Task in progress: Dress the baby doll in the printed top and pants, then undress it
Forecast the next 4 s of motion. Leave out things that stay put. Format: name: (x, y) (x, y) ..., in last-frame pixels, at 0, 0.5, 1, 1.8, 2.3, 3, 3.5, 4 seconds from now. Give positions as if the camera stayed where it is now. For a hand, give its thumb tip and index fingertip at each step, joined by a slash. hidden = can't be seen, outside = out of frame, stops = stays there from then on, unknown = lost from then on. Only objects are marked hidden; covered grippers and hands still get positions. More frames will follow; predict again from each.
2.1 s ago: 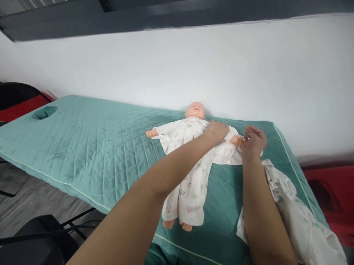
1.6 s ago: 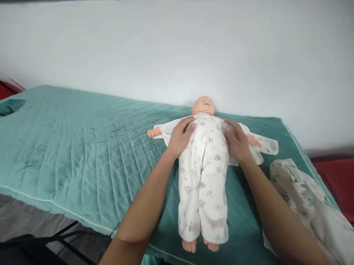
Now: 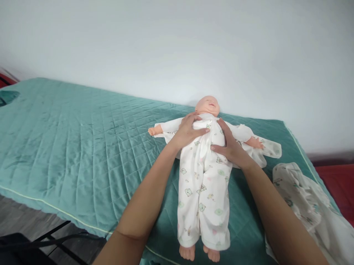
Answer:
left hand: (208, 131)/(202, 121) (207, 131)/(204, 129) (209, 131)/(206, 124) (214, 130)/(209, 134) (211, 130)/(200, 141) (187, 144)/(178, 159) (200, 161)/(193, 156) (193, 158)/(194, 154)
right hand: (209, 147)/(217, 120) (209, 147)/(217, 120) (210, 147)/(217, 120) (209, 146)/(216, 125) (209, 145)/(214, 145) (211, 152)/(211, 150) (212, 157)/(215, 160) (214, 169)/(215, 167)

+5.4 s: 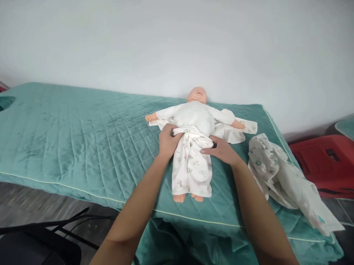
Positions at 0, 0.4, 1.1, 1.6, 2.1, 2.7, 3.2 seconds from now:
white baby pants with green diamond print: (192, 161) (193, 152) (194, 157) (194, 158) (195, 161) (192, 166) (193, 172)
left hand: (181, 132)/(178, 131) (183, 122)/(183, 123) (185, 145)/(184, 140) (185, 143)/(183, 141) (188, 168)/(183, 158) (192, 190)/(183, 158) (190, 189)/(187, 170)
right hand: (201, 150)/(206, 146) (201, 138)/(204, 142) (209, 140)/(211, 143) (206, 155)/(211, 161) (211, 153)/(209, 148) (201, 176)/(206, 175) (195, 188)/(202, 179)

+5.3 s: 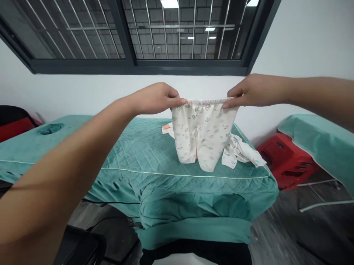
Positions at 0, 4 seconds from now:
white baby pants with green diamond print: (202, 132) (173, 143)
left hand: (186, 104)/(172, 109) (139, 128)/(137, 127)

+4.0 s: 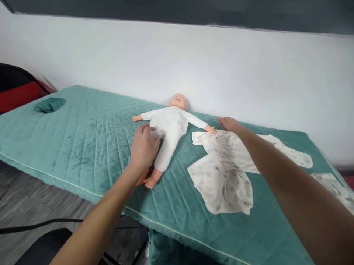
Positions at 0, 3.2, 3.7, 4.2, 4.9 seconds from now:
white baby pants with green diamond print: (221, 184) outside hidden hidden hidden
white baby top with green diamond print: (235, 149) outside hidden hidden hidden
white baby top with teal print: (341, 227) (341, 227) (341, 227) (319, 222) (252, 182)
white baby pants with teal print: (335, 188) (335, 188) (335, 188) (333, 200) (243, 165)
left hand: (161, 137)/(158, 132) outside unknown

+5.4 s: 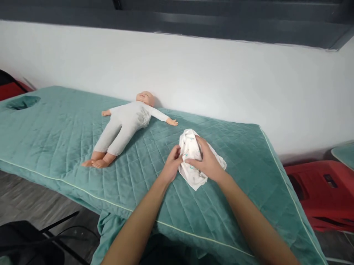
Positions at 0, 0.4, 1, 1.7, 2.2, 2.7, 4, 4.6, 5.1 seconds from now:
white baby top with teal print: (195, 163) (195, 166) (195, 166) (186, 158) (191, 158) stops
white baby pants with teal print: (191, 149) (193, 155) (193, 155) (232, 150) (311, 189) (263, 180) (270, 186) (274, 184) (279, 189)
left hand: (188, 156)/(185, 149) (183, 151)/(184, 156) (185, 156)/(182, 156) (165, 146)/(165, 149) (170, 147)/(168, 149) stops
right hand: (187, 161)/(192, 138) (192, 156)/(190, 149) (192, 160)/(191, 151) (242, 143)/(232, 140) (312, 181)/(309, 178) (254, 185)/(267, 168) (259, 193)/(274, 177) (276, 198)/(279, 178) (288, 191)/(291, 179)

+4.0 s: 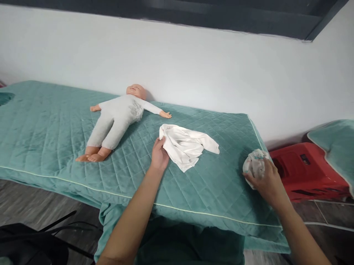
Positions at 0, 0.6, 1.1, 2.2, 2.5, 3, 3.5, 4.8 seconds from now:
white baby top with teal print: (185, 146) (185, 146) (186, 146) (188, 150) (193, 133) (213, 153) (194, 155) (194, 138)
white baby pants with teal print: (256, 166) (259, 165) (264, 168) (268, 173) stops
left hand: (167, 137)/(166, 136) (167, 137)/(165, 137) (167, 137)/(165, 138) (199, 126)/(196, 125) (170, 113)/(174, 108) (165, 123)/(159, 121) (186, 150)/(188, 143) (188, 124)/(181, 116)
right hand: (246, 172)/(259, 157) (260, 175)/(263, 159) (270, 168)/(272, 158) (196, 125)/(189, 117) (231, 114)/(217, 107) (261, 136)/(248, 132) (191, 151)/(191, 142) (196, 127)/(202, 120)

